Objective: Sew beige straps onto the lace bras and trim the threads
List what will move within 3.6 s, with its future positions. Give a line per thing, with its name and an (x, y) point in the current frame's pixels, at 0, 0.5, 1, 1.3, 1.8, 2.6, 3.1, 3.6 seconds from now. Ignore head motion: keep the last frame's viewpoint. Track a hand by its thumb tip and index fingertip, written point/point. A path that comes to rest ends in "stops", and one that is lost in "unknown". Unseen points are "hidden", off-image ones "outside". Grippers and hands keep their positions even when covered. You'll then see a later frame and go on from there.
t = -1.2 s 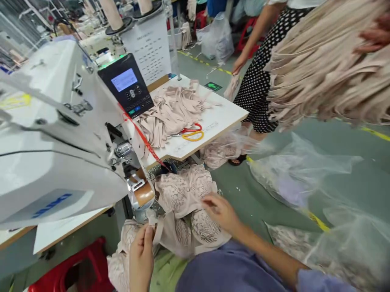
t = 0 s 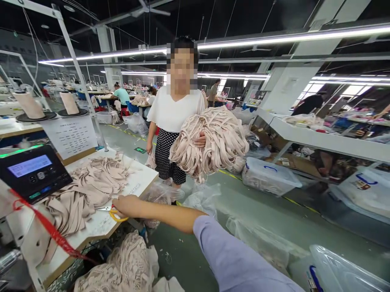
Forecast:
red and yellow scissors: (115, 212) outside outside outside outside (95, 221) stops
right hand: (117, 213)/(117, 208) outside outside outside outside (104, 225)/(102, 219) outside outside

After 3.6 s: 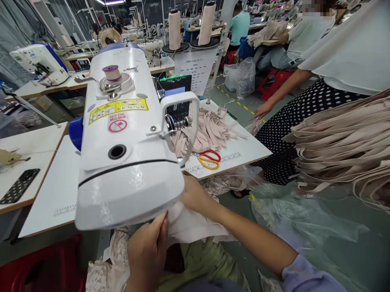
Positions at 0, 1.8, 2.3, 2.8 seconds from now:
beige lace bra: (194, 223) (176, 237) (182, 231) (184, 253)
left hand: (164, 224)/(165, 212) (154, 224)/(160, 219) (155, 223)/(161, 219) (162, 233)/(165, 227)

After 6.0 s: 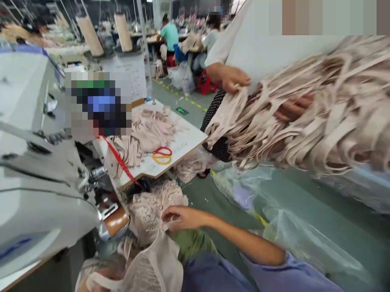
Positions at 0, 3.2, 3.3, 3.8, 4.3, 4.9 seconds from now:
beige lace bra: (154, 247) (152, 228) hidden hidden hidden (155, 287)
beige strap: hidden hidden hidden hidden (142, 215) (146, 240)
right hand: (166, 233)/(159, 224) (143, 210)/(142, 209) (138, 180)/(137, 179) (127, 140)/(130, 136) (132, 203)/(132, 202) (142, 233)/(140, 235)

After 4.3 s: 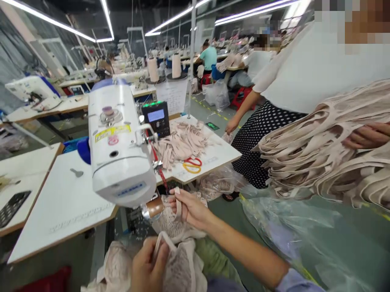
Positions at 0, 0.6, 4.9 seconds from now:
beige lace bra: hidden (184, 264) (172, 221)
beige strap: (179, 204) (179, 225) hidden
right hand: (173, 191)/(171, 192) (177, 218)/(175, 220) (153, 188)/(150, 186)

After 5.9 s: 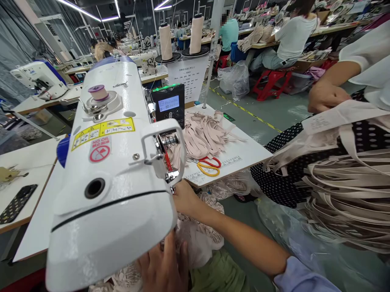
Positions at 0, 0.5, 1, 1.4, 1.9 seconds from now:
beige lace bra: (196, 235) (190, 239) (185, 248) (185, 250) (188, 250)
left hand: (178, 239)/(170, 219) (159, 242)/(145, 227) (157, 239)/(153, 228) (158, 243)/(155, 233) (151, 246)/(154, 241)
right hand: (165, 191)/(160, 192) (173, 197)/(172, 192) (173, 228)/(177, 215) (172, 227)/(177, 216) (169, 226)/(174, 213)

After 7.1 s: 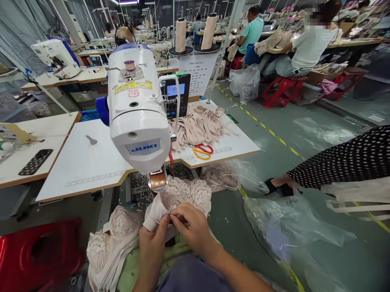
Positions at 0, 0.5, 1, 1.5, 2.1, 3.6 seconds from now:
left hand: (168, 214)/(168, 206) (171, 220)/(170, 209) (176, 224)/(177, 228) (176, 225)/(177, 218) (180, 222)/(179, 208) unknown
right hand: (173, 214)/(171, 217) (175, 218)/(174, 221) (183, 226)/(188, 229) (183, 226)/(182, 227) (189, 222)/(188, 218) unknown

